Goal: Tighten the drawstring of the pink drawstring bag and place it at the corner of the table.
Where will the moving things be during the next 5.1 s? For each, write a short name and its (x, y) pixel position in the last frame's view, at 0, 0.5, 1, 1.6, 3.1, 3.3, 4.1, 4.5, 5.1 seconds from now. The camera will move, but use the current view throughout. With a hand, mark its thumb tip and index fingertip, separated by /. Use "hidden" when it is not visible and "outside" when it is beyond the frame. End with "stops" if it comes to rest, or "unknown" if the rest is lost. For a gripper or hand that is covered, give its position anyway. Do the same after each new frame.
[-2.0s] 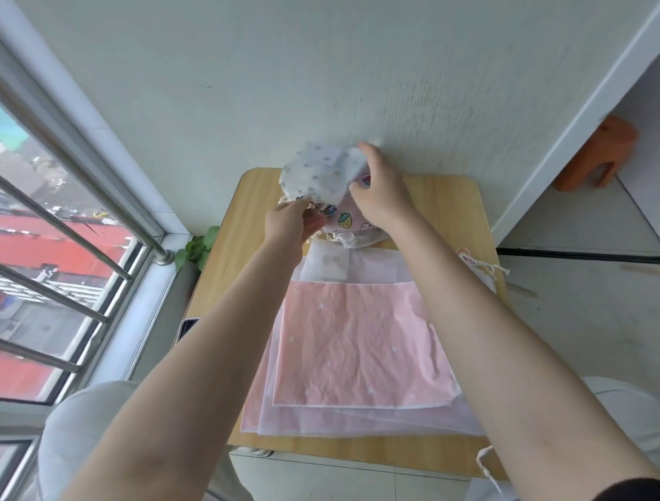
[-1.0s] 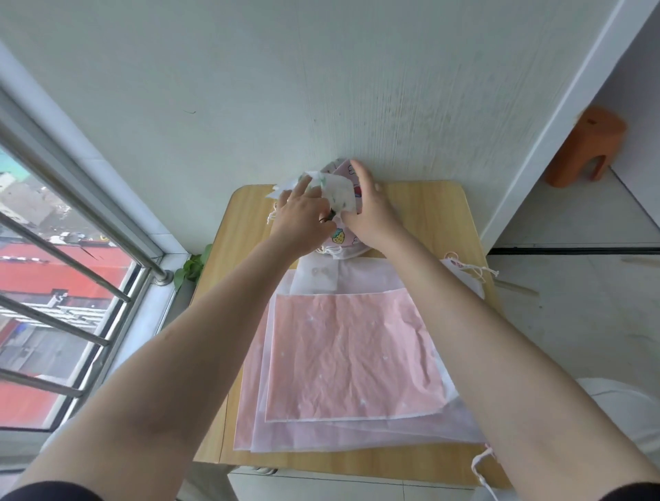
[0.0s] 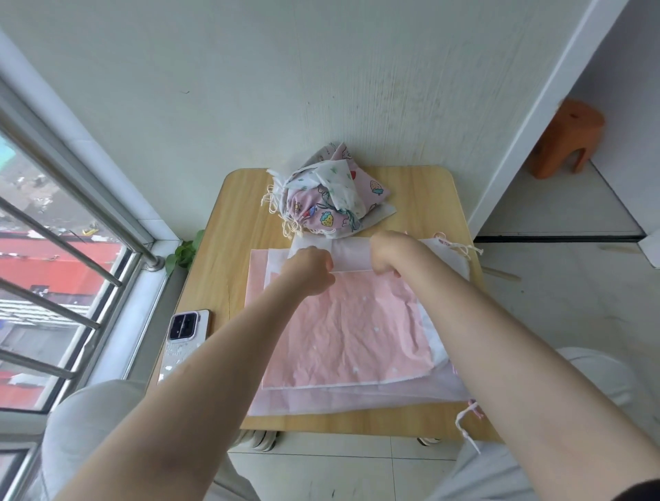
pink drawstring bag: (353, 331) (333, 351) (336, 365) (326, 378) (340, 374) (330, 376) (308, 371) (316, 373) (315, 375)
left hand: (329, 274)/(329, 265) (324, 266)/(318, 282) (291, 272)/(292, 295) (241, 271)/(245, 273) (225, 292)/(226, 291) (205, 299)/(206, 302) (257, 287)/(258, 299) (247, 300)/(240, 316) (268, 272)/(260, 294)
right hand: (383, 264)/(384, 263) (348, 249)/(338, 239) (322, 276)/(317, 281) (315, 264)/(360, 270) (373, 271)/(371, 256) (396, 269)/(394, 254) (363, 265)/(353, 269) (356, 269)/(373, 283) (362, 254)/(373, 267)

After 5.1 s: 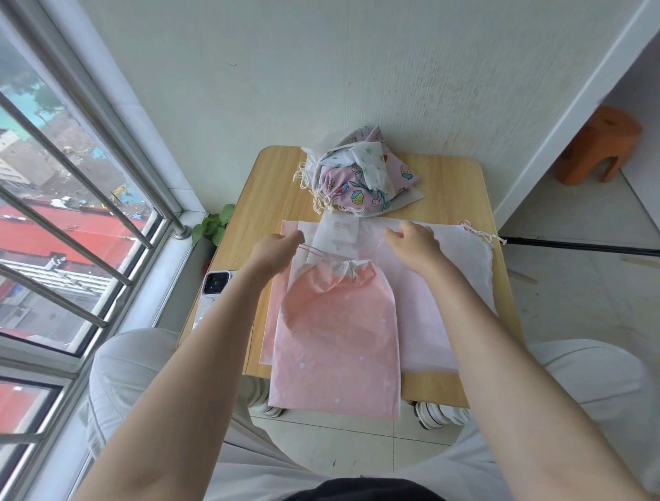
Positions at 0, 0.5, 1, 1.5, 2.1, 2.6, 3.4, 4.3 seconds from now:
left hand: (301, 238)/(292, 257) (318, 222)/(315, 222) (351, 266)/(336, 269) (343, 241)/(341, 248) (364, 264)/(366, 276) (342, 250)/(344, 257) (333, 260)/(340, 252) (334, 265)/(337, 255)
right hand: (390, 231)/(399, 244) (342, 244)/(365, 270) (344, 257)/(372, 264) (344, 264)/(356, 280) (341, 225)/(334, 233) (349, 257)/(355, 266) (339, 264)/(341, 267) (344, 267)/(338, 266)

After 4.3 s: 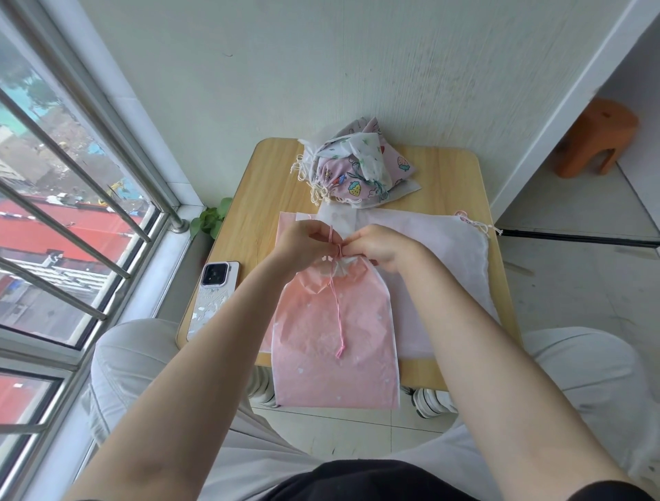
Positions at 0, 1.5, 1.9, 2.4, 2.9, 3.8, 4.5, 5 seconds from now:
left hand: (332, 255)/(335, 245) (321, 231)/(329, 240) (314, 234)/(322, 242) (298, 235)/(308, 241) (309, 233)/(318, 239) (314, 221)/(322, 231) (299, 237)/(309, 244) (302, 236)/(298, 216)
right hand: (342, 257)/(335, 256) (378, 207)/(374, 218) (375, 204)/(382, 212) (405, 209)/(410, 215) (384, 224)/(375, 222) (337, 263)/(336, 267) (355, 236)/(374, 232) (349, 225)/(356, 240)

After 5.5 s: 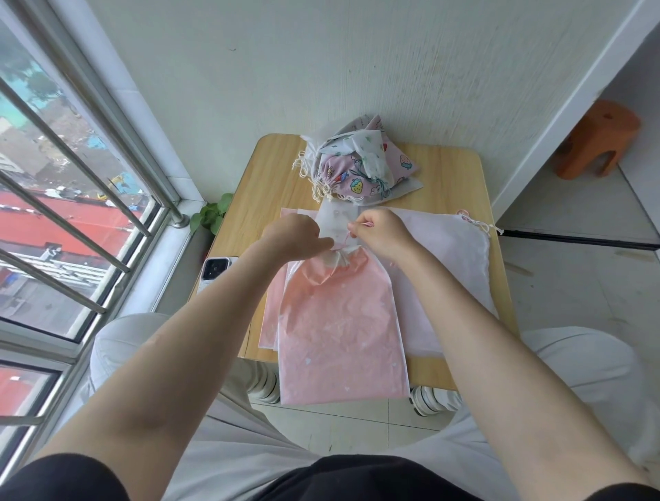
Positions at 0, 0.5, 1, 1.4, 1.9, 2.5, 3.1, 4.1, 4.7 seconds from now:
left hand: (329, 236)/(303, 248) (336, 227)/(335, 244) (338, 232)/(344, 244) (338, 231)/(341, 242) (333, 226)/(341, 240) (342, 227)/(337, 226) (343, 250)/(342, 249) (338, 242)/(338, 237) (336, 245)/(335, 239)
right hand: (351, 223)/(351, 236) (350, 230)/(372, 231) (355, 231)/(371, 235) (346, 220)/(359, 232) (340, 236)/(335, 224) (339, 242)/(349, 229) (344, 249)/(347, 240) (342, 253)/(341, 248) (346, 244)/(342, 243)

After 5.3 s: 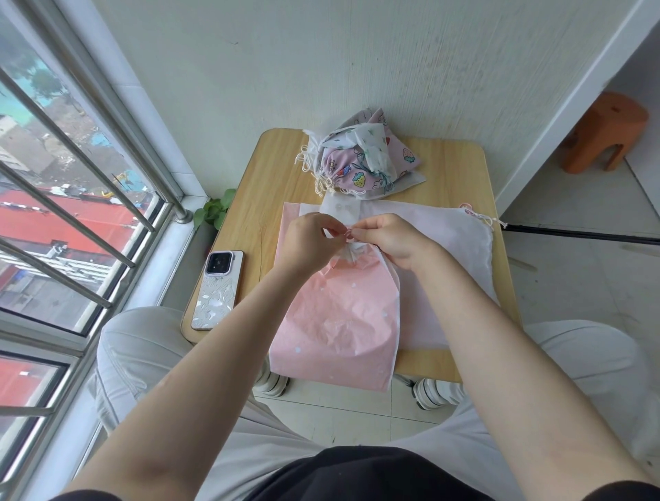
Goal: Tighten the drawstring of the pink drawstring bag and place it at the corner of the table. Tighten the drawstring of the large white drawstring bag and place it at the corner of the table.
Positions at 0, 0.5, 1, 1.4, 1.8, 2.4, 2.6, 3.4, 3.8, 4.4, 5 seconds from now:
pink drawstring bag: (338, 317) (335, 320) (344, 314) (348, 313) (383, 271) (360, 119) (351, 132) (361, 132) stops
large white drawstring bag: (412, 294) (412, 294) (412, 294) (412, 294) (412, 294) (412, 294) (412, 294) (412, 294) (425, 244) (394, 289) (369, 290)
left hand: (341, 235)/(343, 232) (333, 227)/(330, 231) (317, 237)/(313, 247) (323, 247)/(310, 248) (359, 212)/(349, 215) (332, 138)/(328, 144) (323, 145)/(320, 154) (340, 219)/(340, 228) (367, 214)/(373, 197) (324, 242)/(323, 253) (318, 209)/(298, 238)
right hand: (353, 236)/(348, 236) (359, 241)/(351, 232) (399, 224)/(390, 213) (383, 209)/(379, 203) (362, 150)/(359, 142) (363, 137)/(378, 117) (359, 139)/(373, 130) (416, 217)/(418, 207) (408, 217)/(404, 218) (402, 215)/(409, 203) (366, 196)/(364, 195)

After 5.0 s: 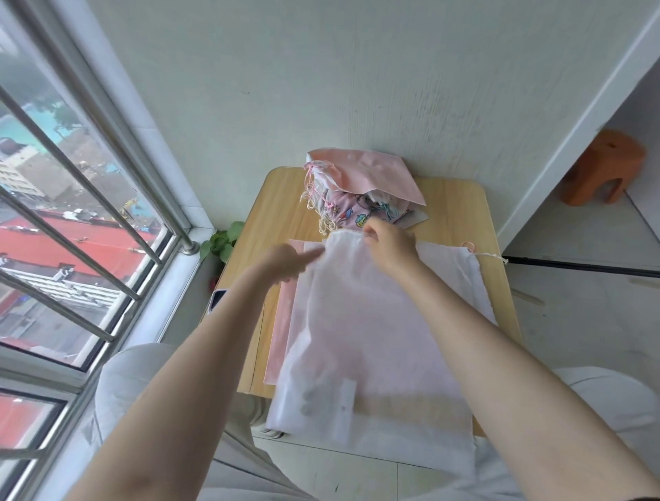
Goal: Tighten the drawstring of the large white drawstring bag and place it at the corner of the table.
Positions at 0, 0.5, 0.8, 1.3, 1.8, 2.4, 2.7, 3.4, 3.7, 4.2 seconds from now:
large white drawstring bag: (371, 351) (365, 355) (361, 357) (365, 358) (365, 353) (365, 346) (366, 346) (349, 353) (363, 352) (363, 357)
left hand: (322, 249)/(302, 277) (288, 229)/(298, 235) (313, 238)/(318, 249) (299, 244)/(309, 247) (296, 258)/(307, 260) (296, 263)/(306, 265) (284, 259)/(292, 258) (295, 266)/(278, 284) (279, 290)/(258, 289) (301, 236)/(289, 247)
right hand: (369, 236)/(367, 235) (328, 248)/(327, 247) (337, 253)/(338, 250) (403, 253)/(392, 255) (407, 270)/(403, 264) (416, 249)/(415, 245) (425, 246)/(429, 238) (391, 270)/(401, 282) (429, 259)/(429, 268) (416, 238)/(419, 229)

